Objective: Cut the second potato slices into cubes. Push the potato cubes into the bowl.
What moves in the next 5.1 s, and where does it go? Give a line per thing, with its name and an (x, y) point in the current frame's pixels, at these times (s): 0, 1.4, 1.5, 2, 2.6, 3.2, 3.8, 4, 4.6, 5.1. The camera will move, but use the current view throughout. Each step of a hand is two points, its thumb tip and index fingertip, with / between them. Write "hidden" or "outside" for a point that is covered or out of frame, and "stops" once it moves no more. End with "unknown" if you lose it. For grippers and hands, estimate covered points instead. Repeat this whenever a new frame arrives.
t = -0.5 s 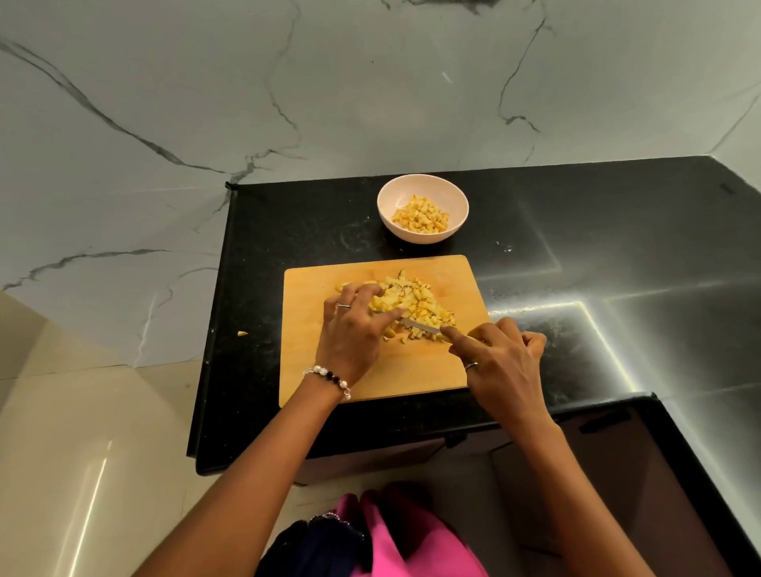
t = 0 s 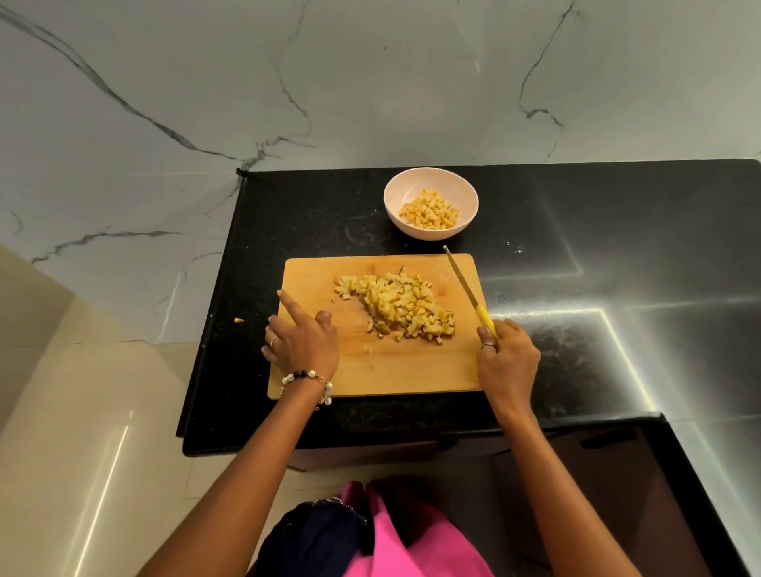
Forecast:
wooden cutting board: (379, 324) (377, 265) (374, 260) (369, 234) (383, 245) (378, 246) (376, 249) (379, 244) (394, 247) (405, 247)
yellow-handled knife: (476, 303) (483, 288) (476, 275) (466, 225) (472, 201) (465, 241) (474, 198) (443, 245) (458, 234) (471, 222)
pile of potato cubes: (398, 303) (400, 242) (396, 236) (383, 207) (387, 219) (381, 209) (379, 217) (383, 203) (396, 204) (406, 198)
left hand: (320, 312)/(275, 295) (259, 226)/(255, 245) (258, 220)/(252, 239) (262, 195)/(268, 217) (278, 199)/(284, 218) (272, 203)/(273, 218) (270, 201)/(273, 218) (275, 200)/(270, 215) (292, 199)/(294, 215) (304, 194)/(310, 212)
right hand: (483, 326)/(483, 334) (529, 304)/(500, 283) (518, 287)/(495, 269) (500, 233)/(484, 223) (502, 216)/(491, 209) (499, 248)/(485, 230) (508, 212)/(496, 206) (477, 247)/(459, 232) (498, 244)/(476, 226) (507, 231)/(491, 215)

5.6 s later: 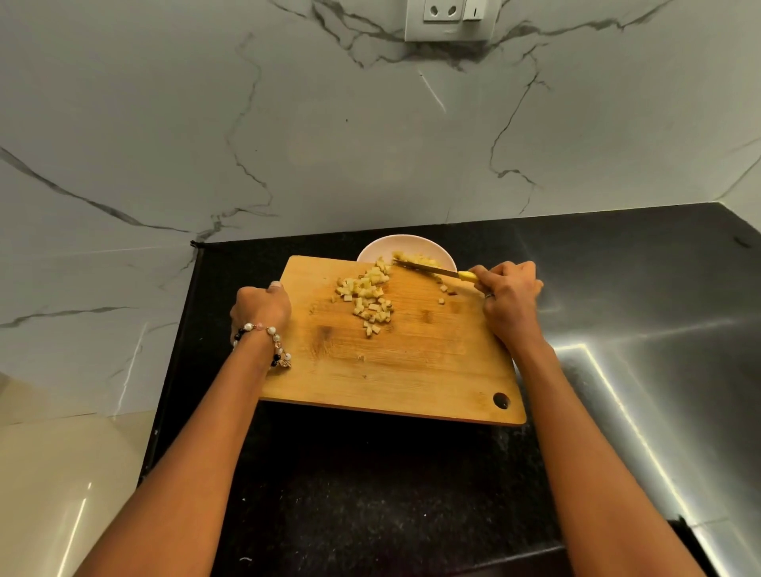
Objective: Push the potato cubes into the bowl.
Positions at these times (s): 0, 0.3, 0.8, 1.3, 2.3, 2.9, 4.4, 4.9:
wooden cutting board: (391, 337) (387, 333) (376, 342) (405, 329) (422, 333) (420, 339) (355, 425) (358, 423)
yellow-handled knife: (455, 275) (464, 286) (453, 271) (429, 334) (406, 315) (452, 259) (456, 307) (457, 319)
pile of potato cubes: (372, 292) (364, 291) (353, 299) (382, 288) (405, 267) (418, 263) (411, 277) (411, 277)
left hand: (273, 282)/(277, 300) (268, 284)/(268, 299) (252, 291)/(255, 310) (286, 279)/(283, 294) (307, 275)/(304, 288) (305, 277)/(304, 293) (210, 390)/(226, 423) (237, 398)/(239, 418)
right hand: (487, 280)/(474, 269) (501, 296)/(489, 282) (483, 278)/(472, 266) (478, 350)/(449, 325) (437, 318)/(423, 301) (480, 268)/(470, 257) (481, 326)/(477, 307) (490, 340)/(481, 319)

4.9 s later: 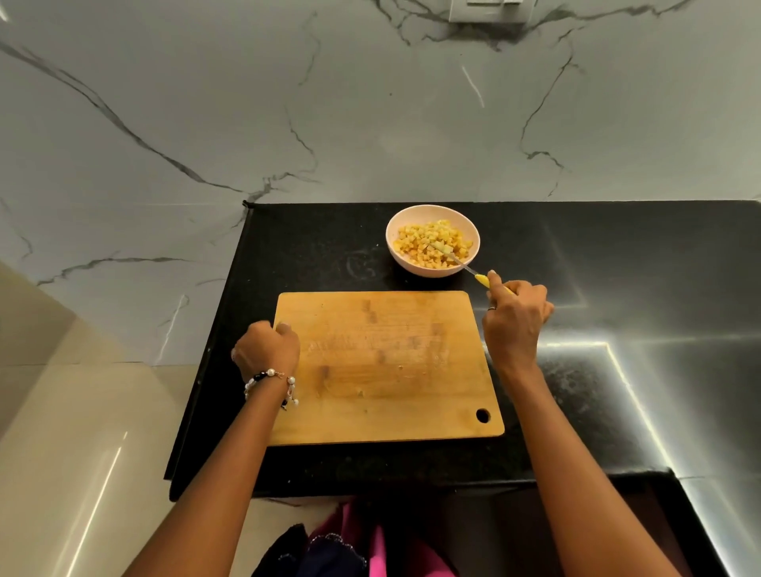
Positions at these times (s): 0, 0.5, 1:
yellow-handled knife: (476, 275) (471, 262) (489, 255)
left hand: (279, 324)/(278, 342) (410, 264)/(447, 228) (412, 249)/(434, 213)
right hand: (504, 295)/(497, 276) (500, 282)/(495, 259) (516, 269)/(510, 250)

